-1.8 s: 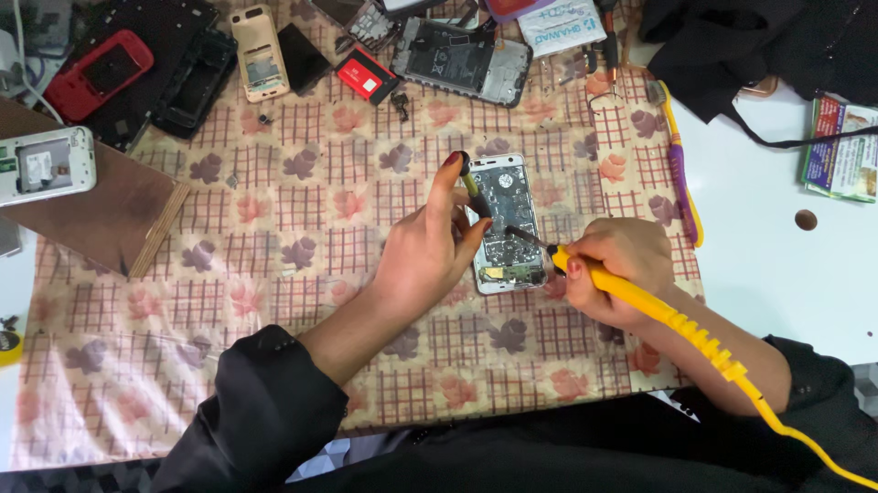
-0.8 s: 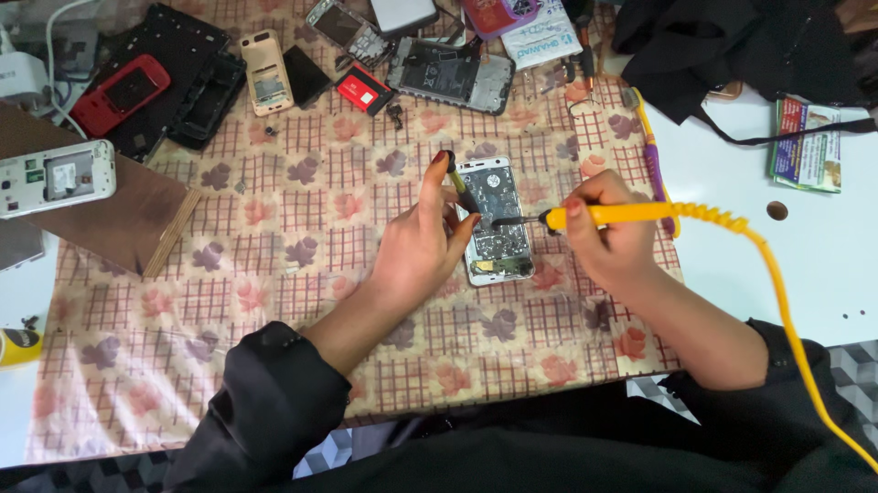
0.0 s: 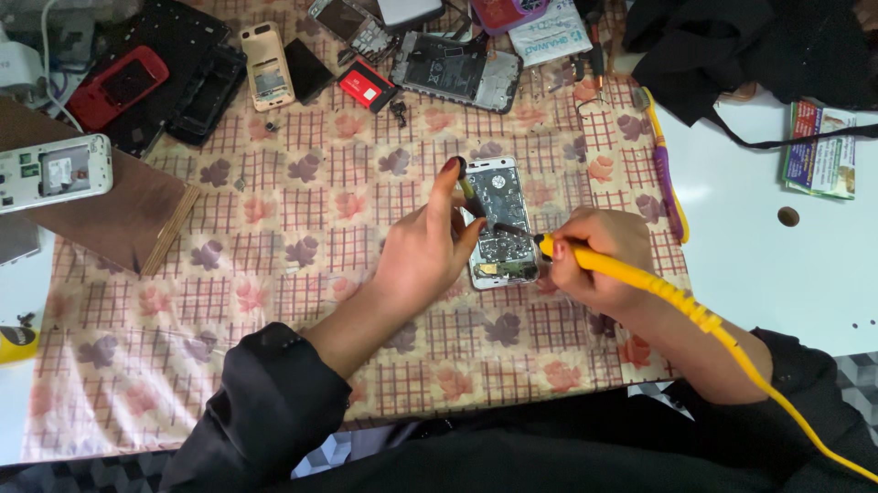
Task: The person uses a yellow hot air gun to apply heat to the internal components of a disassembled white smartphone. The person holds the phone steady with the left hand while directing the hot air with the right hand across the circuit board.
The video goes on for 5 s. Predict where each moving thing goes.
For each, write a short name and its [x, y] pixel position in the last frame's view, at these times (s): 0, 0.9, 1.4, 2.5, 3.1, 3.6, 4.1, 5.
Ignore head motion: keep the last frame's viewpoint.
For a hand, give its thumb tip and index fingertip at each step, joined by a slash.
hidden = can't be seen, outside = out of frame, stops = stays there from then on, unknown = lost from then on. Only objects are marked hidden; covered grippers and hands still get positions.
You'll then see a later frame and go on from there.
yellow soldering iron: [612, 268] [609, 268] [605, 250] [607, 252] [601, 279] [604, 277] [613, 267] [606, 288]
green and black screwdriver: [471, 194] [467, 194] [447, 178] [447, 177] [450, 180] stops
left hand: [476, 225]/[447, 163] [477, 224]/[441, 162] [465, 212]/[415, 148] [461, 208]/[416, 149] [462, 208]/[419, 151] [469, 215]/[432, 157] [466, 212]/[419, 150] [467, 216]/[425, 152]
right hand: [552, 242]/[563, 235] [549, 243]/[562, 239] [550, 237]/[557, 226] [553, 237]/[558, 230] [546, 256]/[558, 245] [545, 252]/[560, 244] [552, 247]/[562, 244] [547, 261]/[560, 258]

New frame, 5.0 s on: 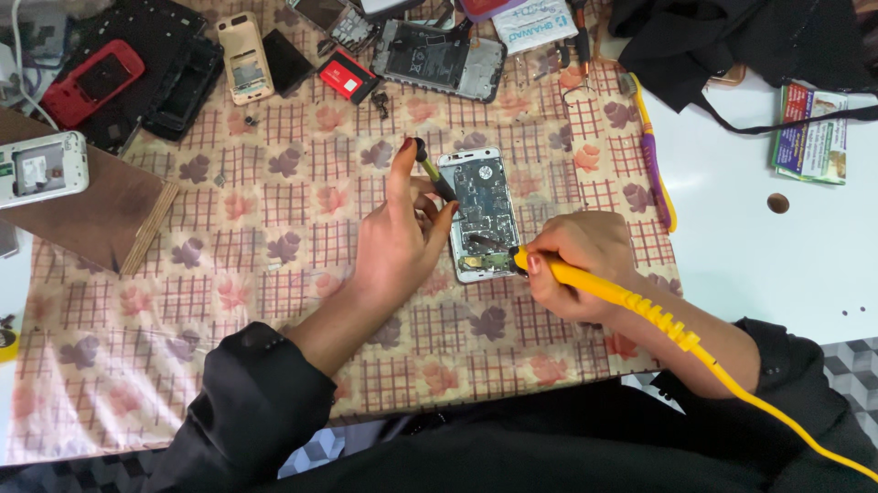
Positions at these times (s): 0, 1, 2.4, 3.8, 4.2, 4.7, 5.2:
yellow soldering iron: [587, 282] [602, 250] [598, 246] [602, 251] stops
green and black screwdriver: [436, 177] [435, 175] [452, 189] [454, 188] [448, 188] stops
left hand: [449, 210]/[403, 145] [450, 209]/[402, 146] [466, 221]/[430, 158] [465, 219]/[430, 156] [462, 216]/[430, 157] [458, 213]/[430, 162] [454, 210]/[421, 157]
right hand: [528, 255]/[541, 252] [546, 232]/[552, 236] [537, 231]/[553, 233] [546, 226]/[558, 226] [544, 228]/[553, 227] [544, 228]/[554, 229] [547, 228]/[559, 231]

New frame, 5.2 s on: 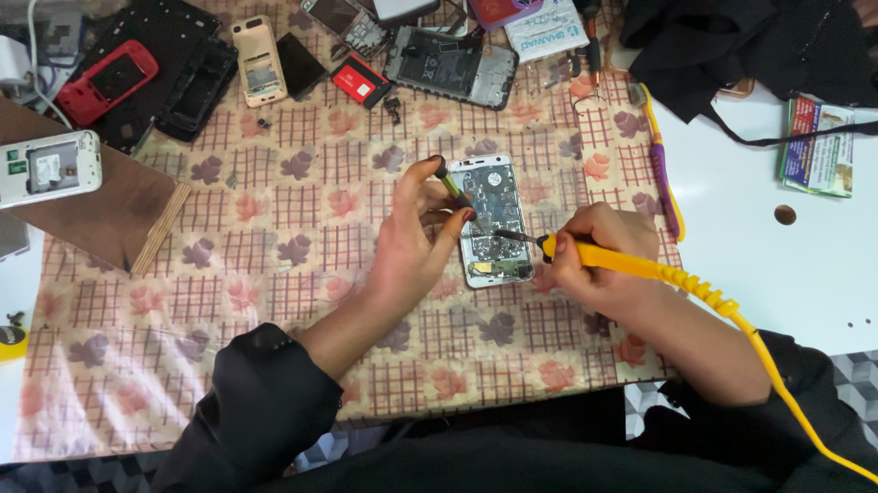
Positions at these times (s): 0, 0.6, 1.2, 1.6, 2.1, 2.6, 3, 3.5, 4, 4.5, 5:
yellow soldering iron: [613, 260] [631, 228] [625, 242] [621, 247] [621, 227] [627, 234] [630, 225] [628, 232] [626, 241] [636, 217] [636, 218]
right hand: [558, 235]/[570, 238] [582, 208]/[594, 218] [574, 218]/[586, 225] [569, 225]/[583, 228] [566, 219]/[579, 213] [572, 217]/[582, 217] [575, 208]/[590, 214] [574, 214]/[587, 217] [573, 216]/[586, 222] [585, 199]/[597, 207] [582, 201]/[596, 211]

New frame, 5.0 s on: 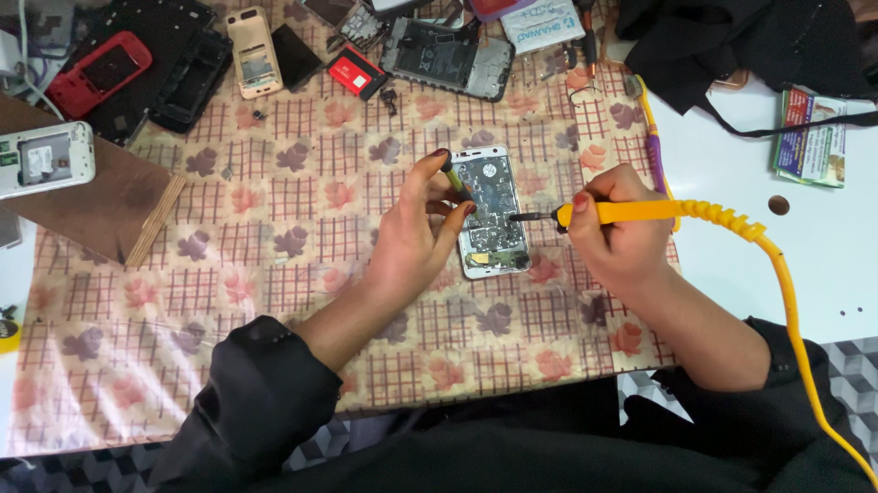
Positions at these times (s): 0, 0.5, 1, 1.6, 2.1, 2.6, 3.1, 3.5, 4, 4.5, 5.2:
yellow soldering iron: [631, 211] [619, 234] [626, 235] [635, 226] [628, 227] [627, 222] [624, 229] [624, 235] [623, 235] [622, 235] [627, 217]
right hand: [578, 194]/[592, 205] [567, 210]/[580, 216] [577, 209]/[587, 216] [585, 202]/[598, 207] [577, 203]/[591, 209] [576, 200]/[589, 206] [570, 206]/[585, 214] [574, 208]/[587, 216] [574, 207]/[586, 216] [572, 209]/[585, 218] [574, 199]/[587, 210]

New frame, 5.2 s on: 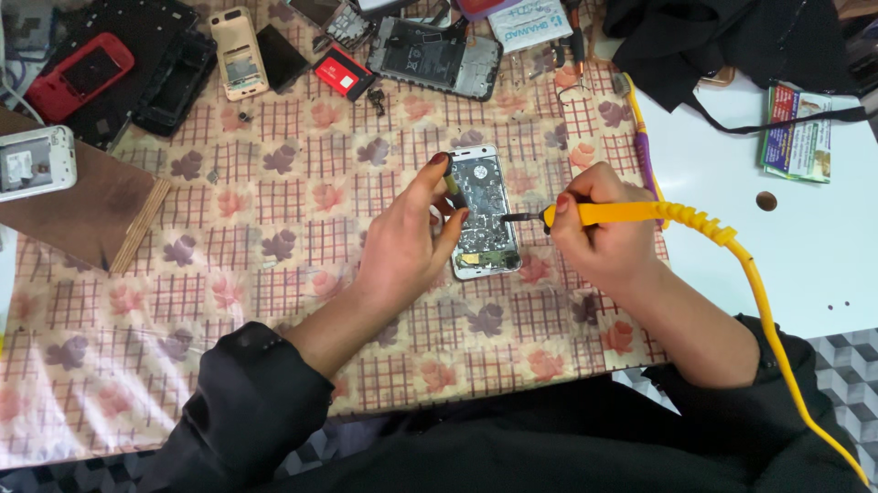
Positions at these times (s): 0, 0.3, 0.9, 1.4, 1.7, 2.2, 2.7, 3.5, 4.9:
yellow soldering iron: [615, 212] [613, 216] [617, 213] [617, 219] [617, 211] [617, 209] [615, 219] [610, 232] [606, 231]

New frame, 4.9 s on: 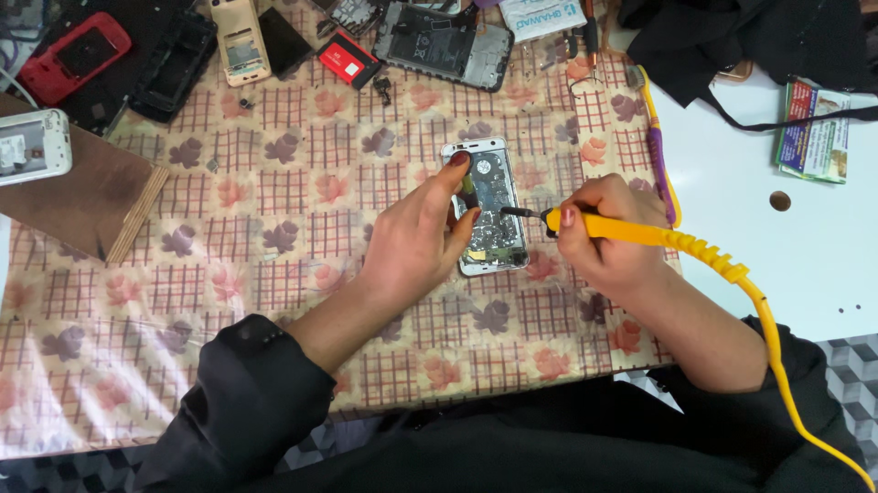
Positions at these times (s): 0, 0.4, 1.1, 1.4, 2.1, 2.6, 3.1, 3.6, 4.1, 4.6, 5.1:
yellow soldering iron: [619, 230] [618, 233] [616, 237] [601, 271] [620, 230] [640, 222] [629, 230] [630, 221] [631, 230] [624, 234] [628, 223]
right hand: [564, 205]/[579, 210] [560, 210]/[578, 213] [557, 212]/[573, 213] [536, 239]/[561, 232] [565, 207]/[577, 209] [584, 195]/[595, 200] [572, 206]/[587, 213] [574, 199]/[589, 206] [574, 203]/[586, 209] [567, 208]/[581, 216] [569, 201]/[584, 207]

